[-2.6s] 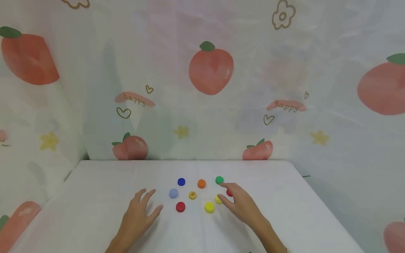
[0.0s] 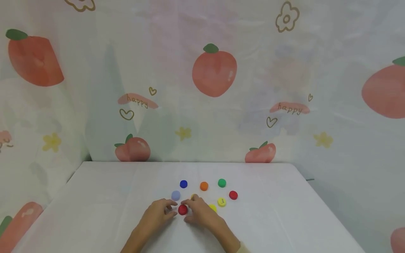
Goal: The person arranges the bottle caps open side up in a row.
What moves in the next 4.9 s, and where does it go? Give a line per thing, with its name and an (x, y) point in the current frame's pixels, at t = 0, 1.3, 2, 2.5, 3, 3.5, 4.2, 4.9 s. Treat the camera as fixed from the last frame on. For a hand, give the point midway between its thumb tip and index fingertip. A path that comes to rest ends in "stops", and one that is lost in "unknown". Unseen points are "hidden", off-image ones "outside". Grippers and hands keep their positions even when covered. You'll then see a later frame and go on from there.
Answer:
red bottle cap: (183, 209) (174, 211) (169, 221) (165, 227) (161, 231) (153, 236) stops
left hand: (185, 209) (182, 210) (176, 219) (173, 226) (172, 232) (164, 237) (163, 241) (169, 234)
right hand: (191, 212) (181, 212) (177, 217) (176, 226) (174, 229) (177, 223) (183, 215) (209, 204)

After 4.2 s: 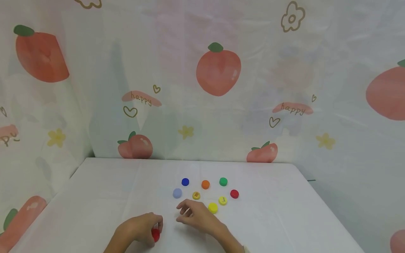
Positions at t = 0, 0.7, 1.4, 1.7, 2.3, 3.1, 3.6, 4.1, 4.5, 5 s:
plain yellow bottle cap: (213, 207) (213, 207) (213, 207) (213, 207) (213, 207) (213, 208) (210, 206) (207, 205) (204, 199) (198, 199)
left hand: (165, 237) (171, 231) (188, 205) (196, 206) (212, 203) (217, 206) (215, 204) (213, 203) (212, 199) (208, 199)
right hand: (185, 213) (210, 202) (219, 204) (219, 206) (220, 208) (220, 209) (216, 208) (213, 207) (208, 203) (207, 196)

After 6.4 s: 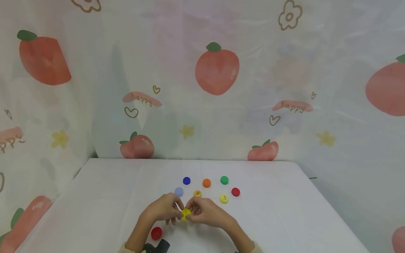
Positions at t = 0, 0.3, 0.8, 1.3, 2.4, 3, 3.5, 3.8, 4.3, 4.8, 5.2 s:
plain yellow bottle cap: (186, 214) (181, 218) (176, 228) stops
left hand: (191, 213) (187, 214) (181, 221) (180, 222) (180, 197) (183, 189) (183, 191) (183, 191) (184, 191) (187, 190) (189, 192)
right hand: (194, 213) (190, 217) (186, 227) (185, 228) (195, 197) (191, 190) (189, 191) (187, 191) (186, 192) (188, 191) (192, 195)

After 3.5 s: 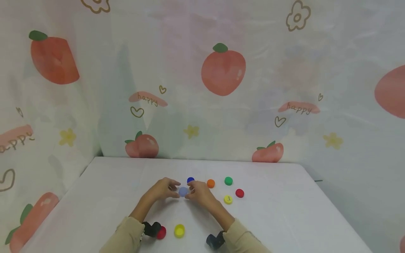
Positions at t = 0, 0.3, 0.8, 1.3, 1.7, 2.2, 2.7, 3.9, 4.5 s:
light blue bottle cap: (183, 192) (183, 191) (183, 191) (185, 190) (189, 195) (191, 199) (191, 200) (195, 212) (194, 228)
left hand: (188, 191) (188, 191) (188, 191) (191, 190) (194, 193) (197, 197) (196, 199) (201, 210) (201, 217)
right hand: (193, 191) (192, 191) (190, 192) (192, 192) (196, 196) (199, 199) (200, 200) (203, 212) (203, 226)

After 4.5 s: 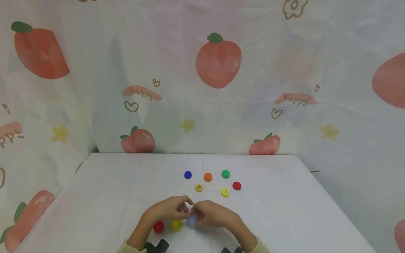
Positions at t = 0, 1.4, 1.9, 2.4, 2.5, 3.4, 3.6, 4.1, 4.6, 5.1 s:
left hand: (199, 211) (196, 201) (201, 189) (205, 188) (205, 188) (205, 188) (205, 186) (204, 187) (208, 191) (209, 190)
right hand: (201, 220) (205, 196) (207, 188) (208, 188) (208, 188) (206, 189) (206, 188) (206, 187) (209, 192) (210, 194)

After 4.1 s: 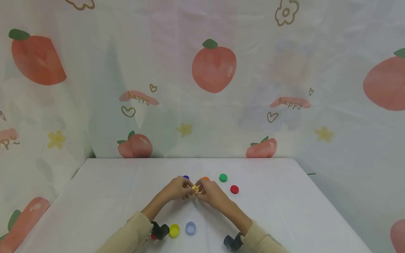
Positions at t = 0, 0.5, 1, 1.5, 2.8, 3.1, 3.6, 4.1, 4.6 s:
gold printed bottle cap: (195, 188) (198, 194) (199, 196) (203, 203) (204, 225) stops
left hand: (201, 191) (205, 195) (206, 194) (210, 202) (211, 220) (210, 218) (199, 194) (190, 178) (188, 176)
right hand: (203, 191) (206, 195) (207, 198) (210, 204) (212, 226) (212, 226) (211, 205) (204, 183) (199, 178)

